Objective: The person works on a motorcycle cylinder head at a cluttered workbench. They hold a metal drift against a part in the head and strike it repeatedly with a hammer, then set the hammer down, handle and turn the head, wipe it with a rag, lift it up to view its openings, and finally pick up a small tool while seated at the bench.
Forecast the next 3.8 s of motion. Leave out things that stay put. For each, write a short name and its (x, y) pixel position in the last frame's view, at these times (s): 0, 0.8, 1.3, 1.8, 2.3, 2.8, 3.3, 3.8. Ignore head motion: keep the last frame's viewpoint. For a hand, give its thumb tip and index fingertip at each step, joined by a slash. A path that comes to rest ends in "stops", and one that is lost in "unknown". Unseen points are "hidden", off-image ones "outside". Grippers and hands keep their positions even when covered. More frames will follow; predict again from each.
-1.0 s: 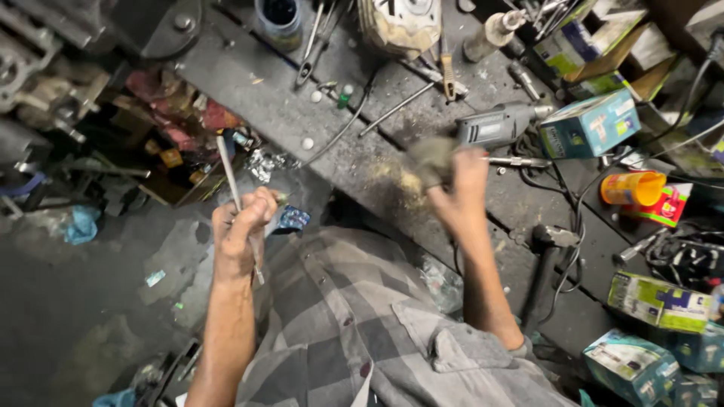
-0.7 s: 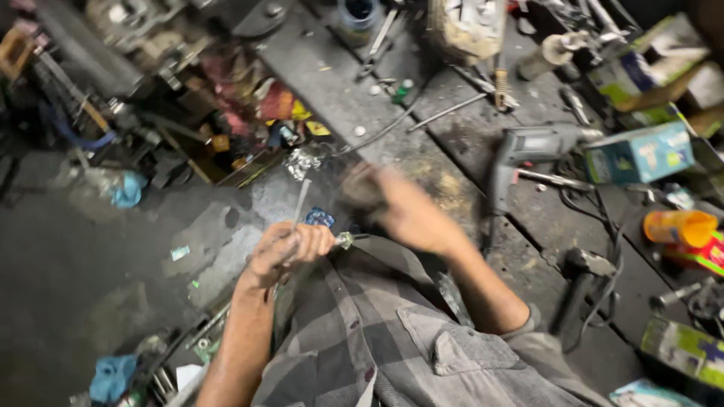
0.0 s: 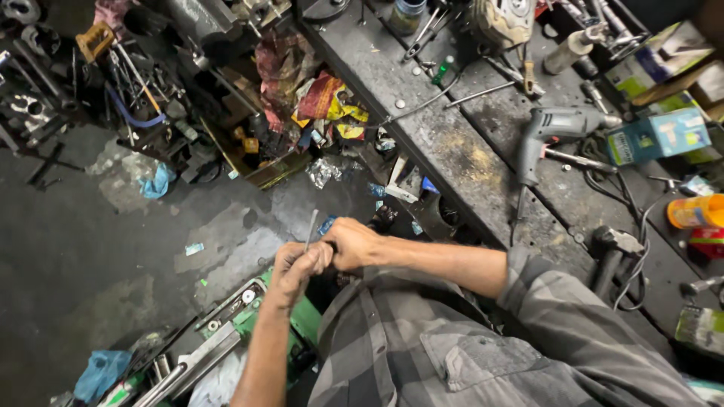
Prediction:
metal T-handle tool: (308, 253) (295, 291) (329, 242) (331, 216) (351, 189) (379, 150) hidden hidden
dirty olive-grey rag: (333, 249) (575, 178) (586, 211) stops
left hand: (311, 252)/(314, 272) (268, 277)/(267, 301) (292, 227)/(287, 244) (289, 193)/(282, 214) (313, 160)/(304, 181) (349, 122)/(334, 143) (345, 157)/(338, 171) (343, 161)/(336, 172)
right hand: (325, 260)/(324, 255) (538, 182)/(566, 168) (373, 256)/(377, 258) (371, 237)/(370, 223) (383, 213)/(387, 198) (409, 179)/(402, 171) (609, 29)/(604, 18) (606, 15)/(609, 8)

